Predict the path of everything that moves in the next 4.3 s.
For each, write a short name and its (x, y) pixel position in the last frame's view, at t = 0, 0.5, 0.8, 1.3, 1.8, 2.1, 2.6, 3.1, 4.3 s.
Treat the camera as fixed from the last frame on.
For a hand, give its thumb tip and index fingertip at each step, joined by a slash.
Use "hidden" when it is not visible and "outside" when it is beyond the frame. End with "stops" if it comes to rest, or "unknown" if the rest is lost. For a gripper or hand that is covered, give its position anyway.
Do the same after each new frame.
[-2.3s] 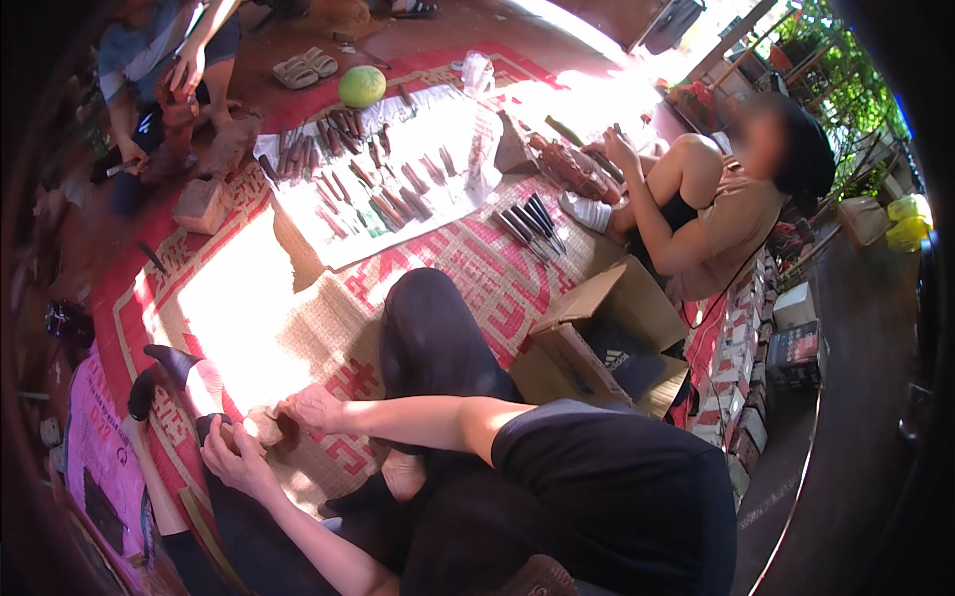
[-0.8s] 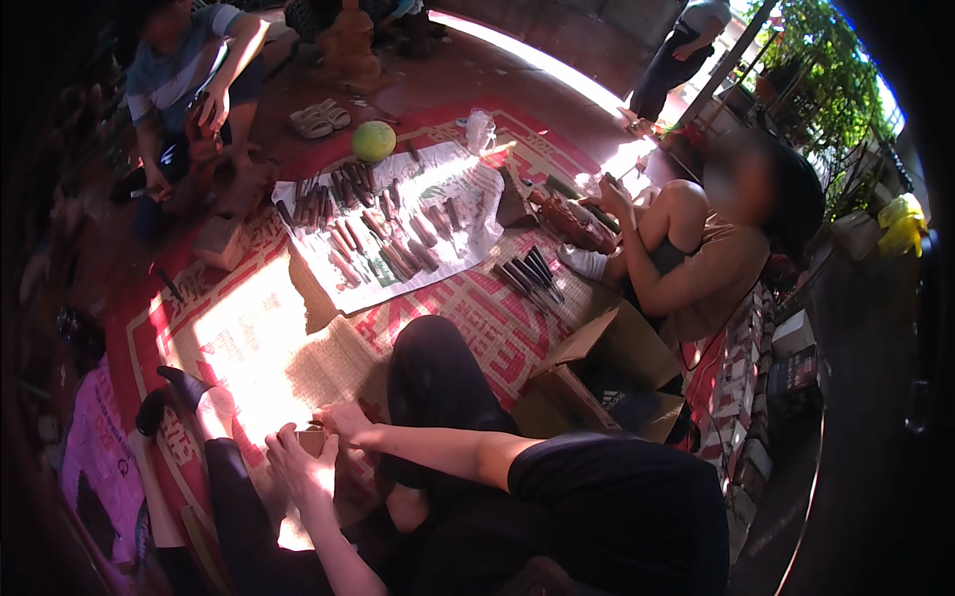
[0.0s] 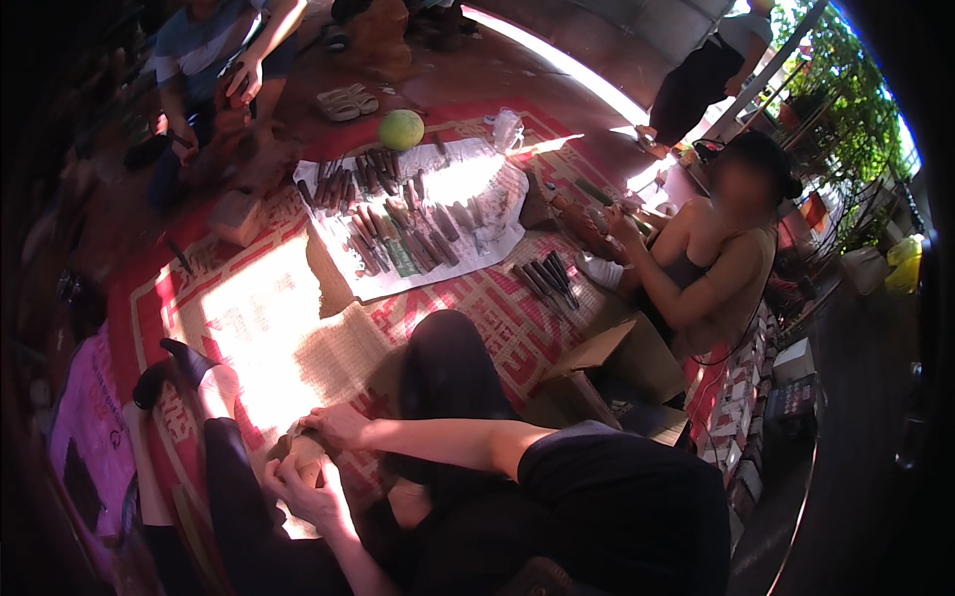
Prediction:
small carving knife: (311, 414) (305, 420) (308, 414) hidden hidden hidden (301, 412) (296, 409) (295, 400)
left hand: (319, 459)/(295, 459) (334, 457)/(304, 457) (335, 457)/(306, 456) (334, 456)/(304, 456) (339, 454)/(309, 450) stops
right hand: (314, 431)/(307, 427) (306, 422)/(311, 424) (310, 421)/(313, 414) (308, 429)/(311, 423) (313, 425)/(314, 420) (318, 427)/(316, 422) (303, 416)/(311, 410) (296, 414)/(306, 406) (298, 411)/(301, 406)

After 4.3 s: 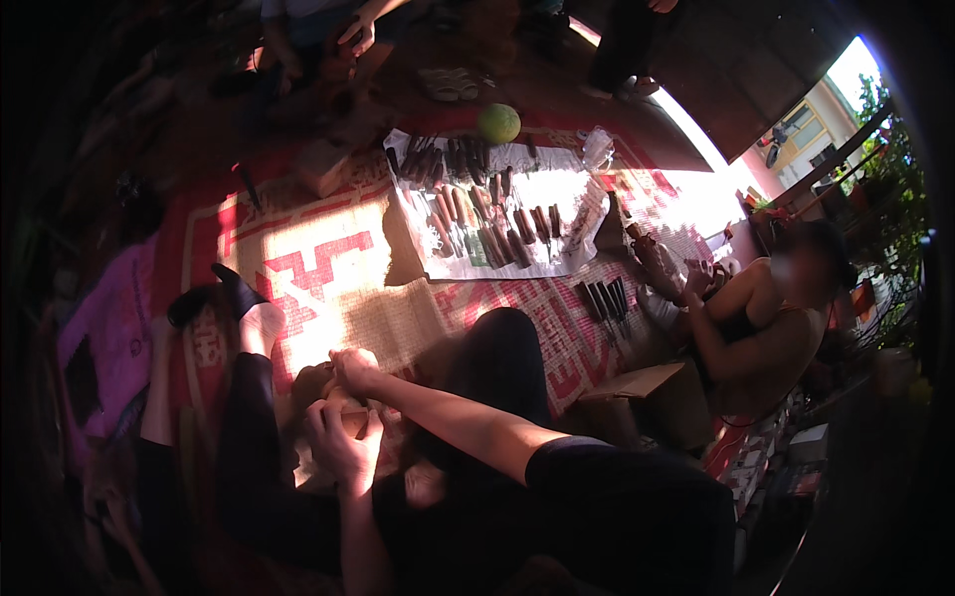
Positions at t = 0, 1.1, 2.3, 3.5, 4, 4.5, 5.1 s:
right hand: (333, 370)/(336, 365) (332, 376)/(336, 368) (331, 369)/(333, 365) (338, 363)/(345, 357) (346, 361)/(348, 354) (350, 372)/(351, 365) (356, 377)/(351, 374)

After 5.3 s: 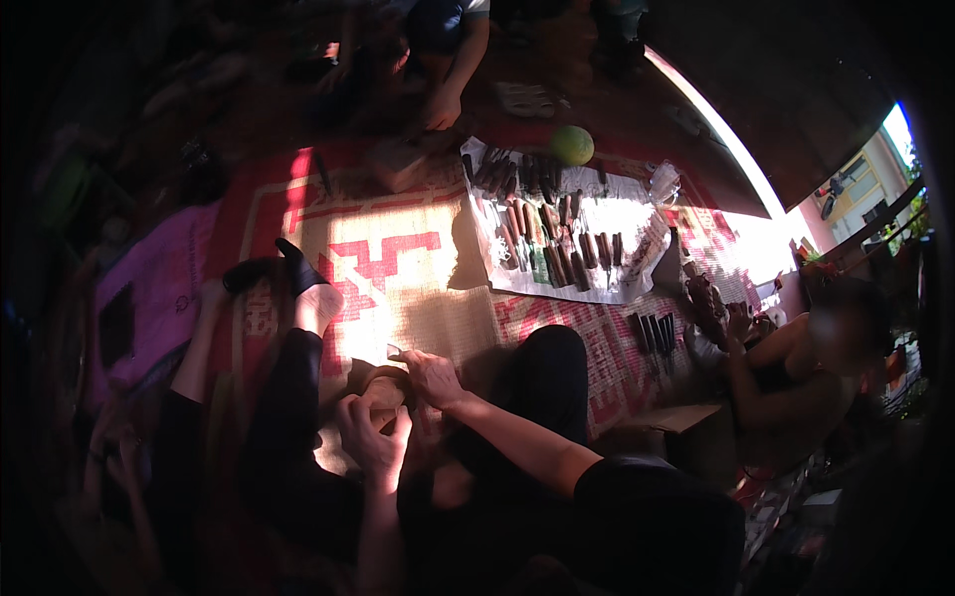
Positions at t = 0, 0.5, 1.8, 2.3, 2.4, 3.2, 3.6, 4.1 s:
small carving knife: (395, 353) (398, 362) (405, 351) (425, 360) (424, 360) (384, 376) (380, 366) (392, 354)
right hand: (406, 369)/(399, 361) (407, 366)/(403, 361) (405, 356)/(405, 355) (428, 368)/(426, 362) (429, 368)/(426, 362) (392, 377)/(387, 373) (389, 371)/(386, 371) (398, 350)/(396, 347)

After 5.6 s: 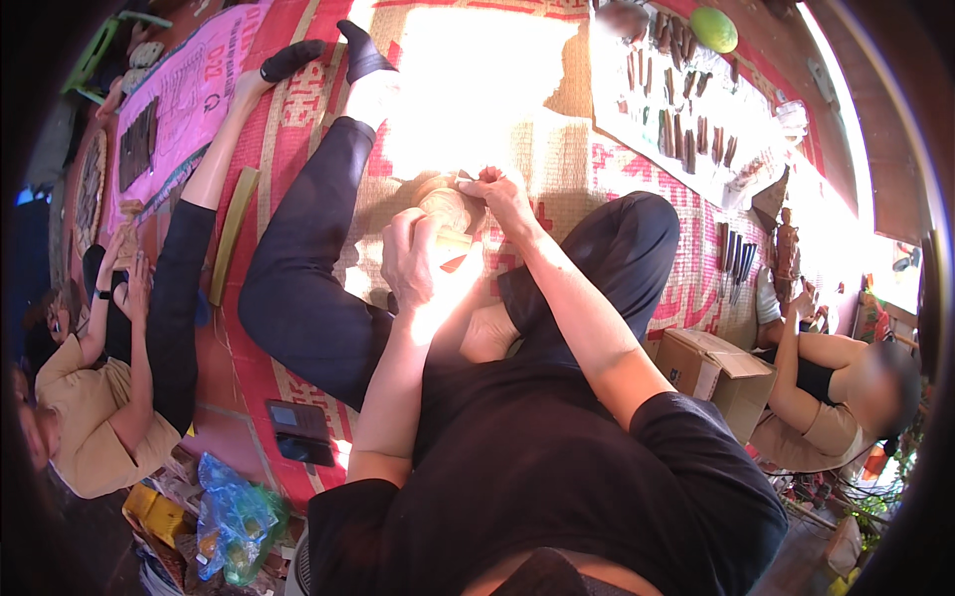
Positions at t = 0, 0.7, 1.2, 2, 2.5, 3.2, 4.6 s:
small carving knife: (469, 179) (465, 168) (472, 159) (458, 164) (459, 155) (448, 174) (438, 167)
left hand: (470, 245)/(443, 220) (470, 247)/(448, 226) (472, 246)/(446, 222) (482, 249)/(460, 224) (486, 246)/(470, 222) (476, 253)/(456, 231) (458, 232)/(430, 217)
right hand: (461, 184)/(471, 183) (455, 170)/(463, 170) (465, 163)/(465, 161) (449, 178)/(462, 172) (453, 158)/(464, 156) (442, 176)/(455, 177) (428, 170)/(438, 168)

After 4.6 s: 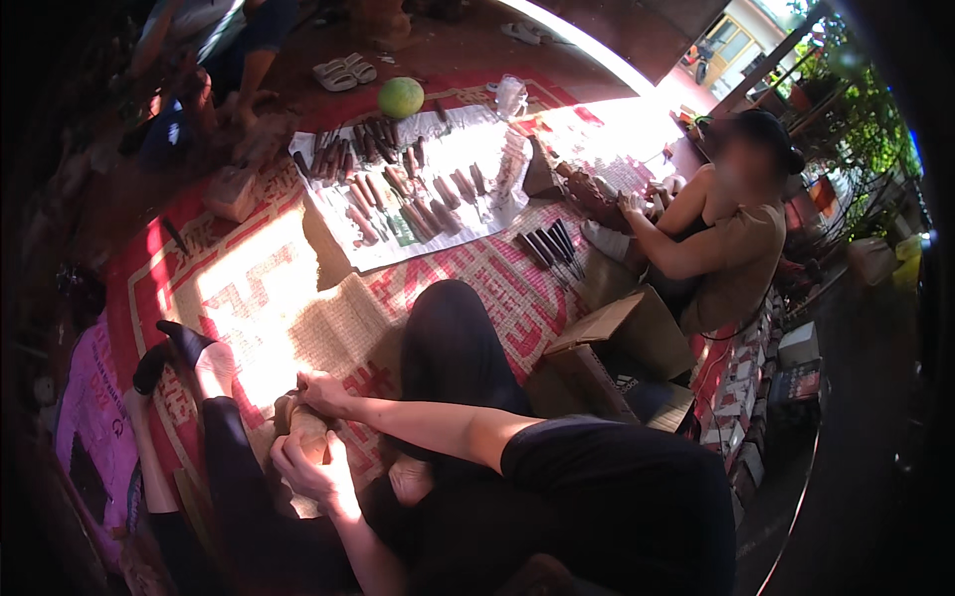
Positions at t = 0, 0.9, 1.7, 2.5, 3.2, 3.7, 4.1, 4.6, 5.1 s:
small carving knife: (298, 387) (305, 388) (321, 371) (307, 373) (305, 378) (310, 367) (308, 367) (309, 371) (325, 384)
right hand: (293, 394)/(300, 387) (302, 395)/(309, 388) (315, 370)/(319, 368) (301, 376)/(305, 374) (305, 382)/(307, 382) (304, 370)/(310, 372) (301, 374)/(307, 369) (304, 377)/(306, 380) (323, 386)/(322, 385)

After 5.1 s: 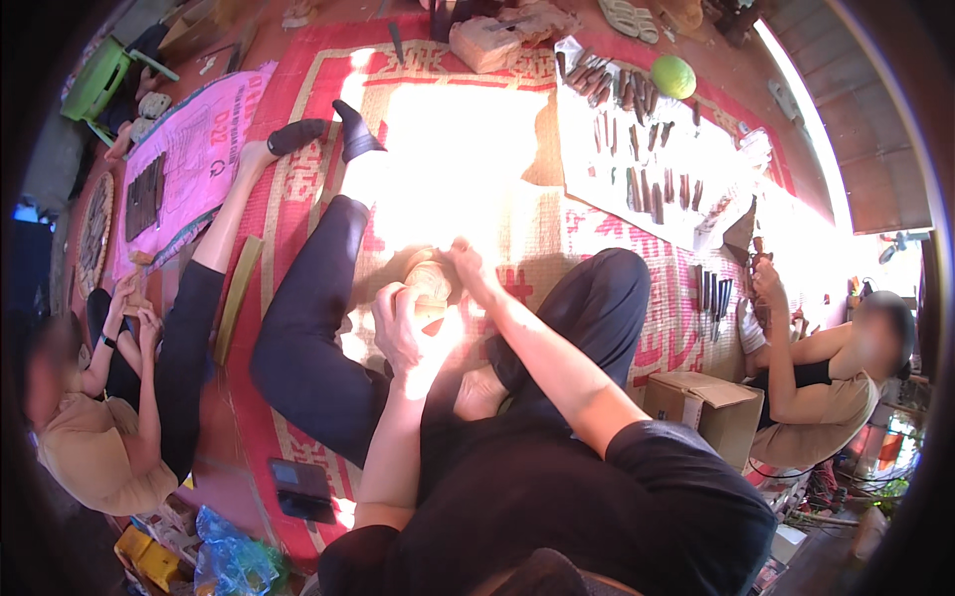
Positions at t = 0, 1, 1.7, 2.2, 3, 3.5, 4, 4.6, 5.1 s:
right hand: (444, 255)/(443, 252) (438, 254)/(445, 255) (451, 239)/(451, 239) (446, 250)/(453, 251) (440, 249)/(443, 242) (438, 256)/(445, 253) (431, 252)/(441, 253) (449, 238)/(456, 239) (450, 237)/(455, 240)

